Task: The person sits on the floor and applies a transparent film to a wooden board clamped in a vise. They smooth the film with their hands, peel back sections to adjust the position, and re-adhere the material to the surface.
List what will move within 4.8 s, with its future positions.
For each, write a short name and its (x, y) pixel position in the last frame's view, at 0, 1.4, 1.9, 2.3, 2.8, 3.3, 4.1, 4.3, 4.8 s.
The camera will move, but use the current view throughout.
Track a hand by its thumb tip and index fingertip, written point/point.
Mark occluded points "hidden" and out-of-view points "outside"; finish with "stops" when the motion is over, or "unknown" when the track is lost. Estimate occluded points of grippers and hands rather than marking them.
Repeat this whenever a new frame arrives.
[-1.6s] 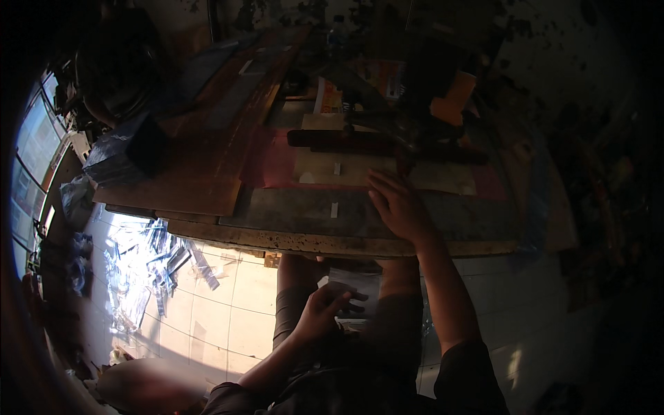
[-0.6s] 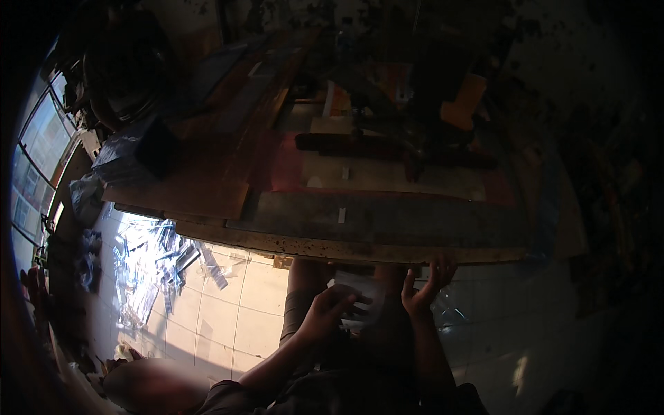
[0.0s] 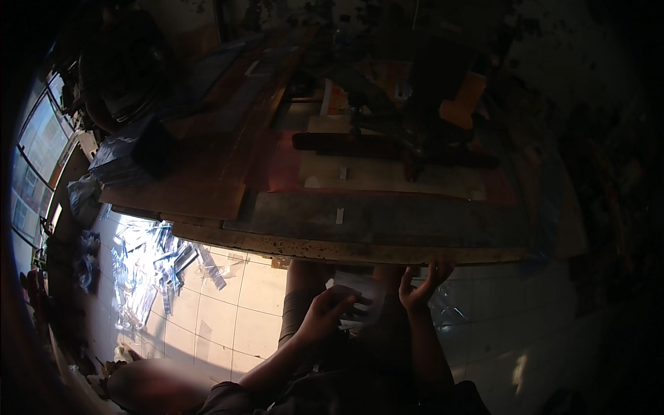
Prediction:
transparent plastic film: (357, 297) (358, 297) (360, 298) (368, 306) (373, 318) (379, 312) (382, 302) stops
left hand: (351, 300)/(357, 296) (351, 301)/(357, 298) (352, 300)/(356, 297) (352, 304)/(359, 299) (356, 320)/(364, 317) (371, 310)/(375, 310) (365, 303)/(369, 304) stops
right hand: (409, 270)/(431, 261) (408, 270)/(431, 260) (416, 281)/(434, 262) (411, 263)/(408, 239) (389, 214)/(383, 193) (420, 216)/(423, 183) (435, 222)/(434, 199) (462, 214)/(436, 200) (477, 212)/(432, 201)

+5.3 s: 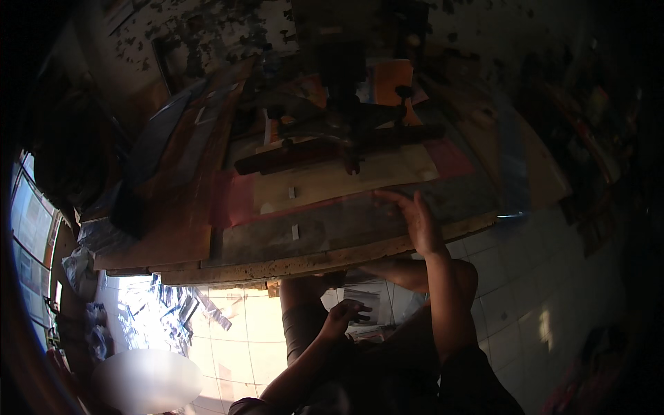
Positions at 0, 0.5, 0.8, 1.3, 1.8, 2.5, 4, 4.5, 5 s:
transparent plastic film: (369, 306) (364, 297) (370, 296) (386, 329) (399, 331) (397, 309) (401, 312) (390, 317) (376, 315)
left hand: (358, 306)/(362, 306) (350, 290)/(355, 287) (351, 292)/(353, 287) (361, 358)/(366, 353) (364, 360)/(374, 352) (377, 339)/(382, 333) (378, 338)/(381, 331) (374, 348)/(374, 343) (358, 313)/(362, 311)
right hand: (418, 191)/(377, 194) (385, 321)/(365, 323) (374, 344)/(371, 343) (414, 285)/(391, 285) (499, 254)/(546, 240) (428, 185)/(434, 170) (438, 182)/(439, 178) (391, 313)/(390, 308) (395, 357)/(392, 354)

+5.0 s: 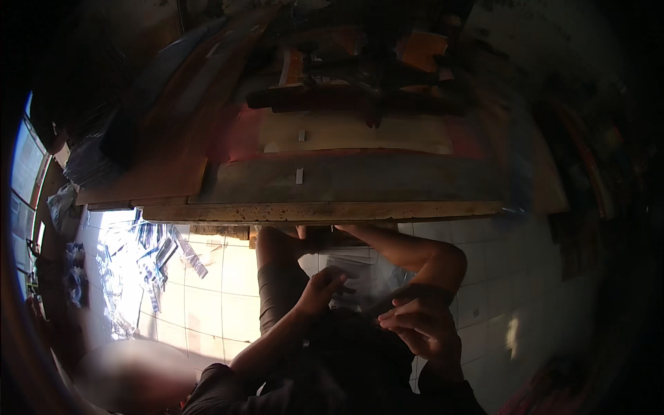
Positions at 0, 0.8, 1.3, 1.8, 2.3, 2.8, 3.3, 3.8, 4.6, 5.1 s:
transparent plastic film: (363, 281) (354, 272) (350, 282) (343, 278) (343, 277) (343, 275) (343, 276) (339, 275) (338, 277) (332, 275)
left hand: (346, 277)/(350, 275) (336, 267)/(340, 264) (335, 286)/(338, 283) (325, 282)/(331, 277) (325, 282)/(330, 276) (322, 282)/(326, 277) (323, 282)/(328, 276) (323, 282)/(330, 279) stops
right hand: (387, 329)/(385, 325) (339, 120)/(333, 99) (335, 174)/(335, 150) (327, 164)/(330, 141) (330, 160)/(330, 139) (331, 167)/(330, 143) stops

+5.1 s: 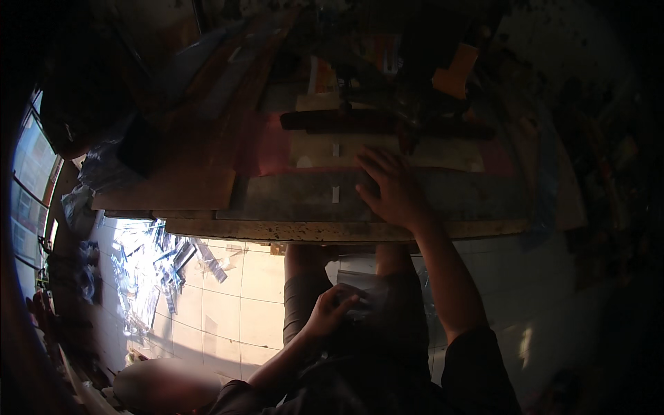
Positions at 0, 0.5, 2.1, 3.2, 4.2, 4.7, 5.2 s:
transparent plastic film: (361, 290) (358, 288) (361, 290) (378, 299) (383, 299) (378, 295) (375, 293)
right hand: (360, 187)/(363, 158) (376, 212)/(374, 188) (339, 232)/(340, 202) (353, 152)/(353, 135) (367, 143)/(368, 129) (374, 165)/(374, 148) (375, 185)/(374, 161)

